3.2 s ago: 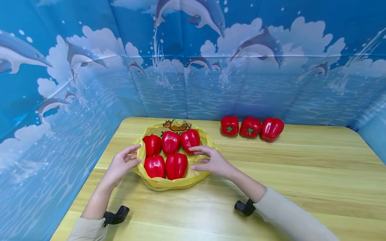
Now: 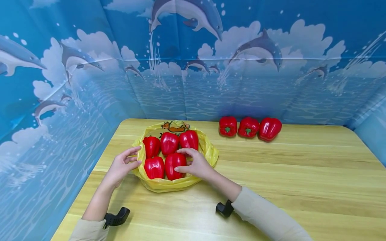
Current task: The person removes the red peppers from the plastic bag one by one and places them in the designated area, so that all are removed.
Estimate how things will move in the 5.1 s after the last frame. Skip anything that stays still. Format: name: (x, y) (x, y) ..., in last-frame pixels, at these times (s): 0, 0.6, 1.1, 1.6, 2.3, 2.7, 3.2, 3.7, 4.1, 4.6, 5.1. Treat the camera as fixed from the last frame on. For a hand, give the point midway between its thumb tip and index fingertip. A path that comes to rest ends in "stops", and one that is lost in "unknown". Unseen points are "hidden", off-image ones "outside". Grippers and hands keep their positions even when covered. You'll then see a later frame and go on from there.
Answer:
red bell pepper: (176, 166) (176, 165) (177, 163) (180, 159) (193, 149) (202, 146) (210, 145) (220, 144) (229, 143) (235, 145) (236, 144)
right hand: (182, 160) (182, 159) (183, 156) (187, 152) (201, 143) (210, 140) (219, 140) (229, 139) (237, 139) (244, 141) (245, 140)

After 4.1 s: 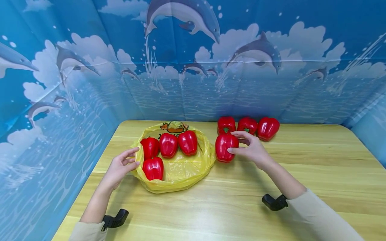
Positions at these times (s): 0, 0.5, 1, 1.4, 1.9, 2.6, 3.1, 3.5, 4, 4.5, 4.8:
right hand: (236, 141) (242, 143) (243, 142) (242, 139) (240, 137) (241, 132) (229, 134) (211, 143) (187, 154) (171, 160) (165, 163)

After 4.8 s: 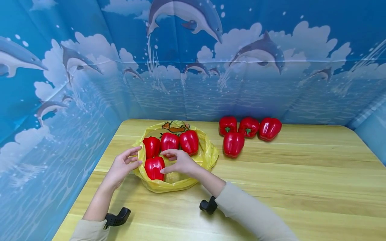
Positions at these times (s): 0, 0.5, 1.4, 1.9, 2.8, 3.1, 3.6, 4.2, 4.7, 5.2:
red bell pepper: (154, 169) (155, 168) (155, 168) (160, 168) (172, 162) (179, 162) (194, 157) (217, 155) (233, 153) (248, 154)
right hand: (166, 162) (162, 164) (163, 164) (168, 161) (182, 155) (188, 154) (204, 150) (228, 147) (244, 147) (260, 147)

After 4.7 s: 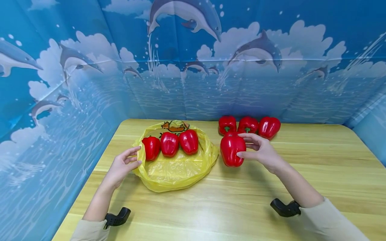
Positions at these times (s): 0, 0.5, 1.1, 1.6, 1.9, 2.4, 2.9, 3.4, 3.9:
red bell pepper: (233, 151) (247, 152) (257, 152) (257, 151) (256, 149) (255, 146) stops
right hand: (244, 144) (259, 145) (268, 146) (268, 145) (267, 143) (266, 139) (267, 137) (270, 133) (257, 128)

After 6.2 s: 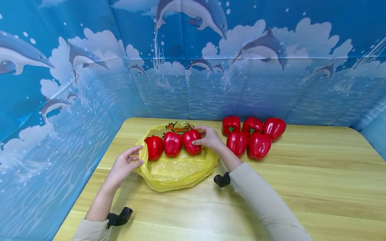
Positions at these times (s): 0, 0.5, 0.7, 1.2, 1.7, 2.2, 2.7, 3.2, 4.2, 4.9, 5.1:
red bell pepper: (192, 142) (192, 143) (192, 143) (195, 143) (211, 144) (241, 142) (271, 146) (289, 151) (289, 157) (285, 152) (284, 152)
right hand: (199, 136) (199, 136) (199, 137) (204, 136) (222, 137) (255, 134) (285, 138) (306, 145) (302, 150) (297, 145) (296, 144)

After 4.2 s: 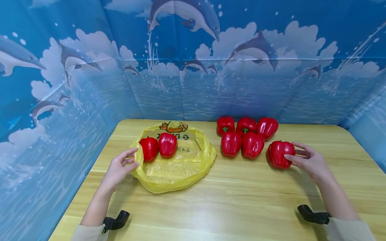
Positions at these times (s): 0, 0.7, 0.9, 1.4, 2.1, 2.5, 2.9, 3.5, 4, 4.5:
red bell pepper: (281, 155) (277, 150) stops
right hand: (293, 148) (289, 143) (287, 142) (288, 142) (289, 128) (268, 119) (242, 115) (195, 121) (175, 129) (173, 135)

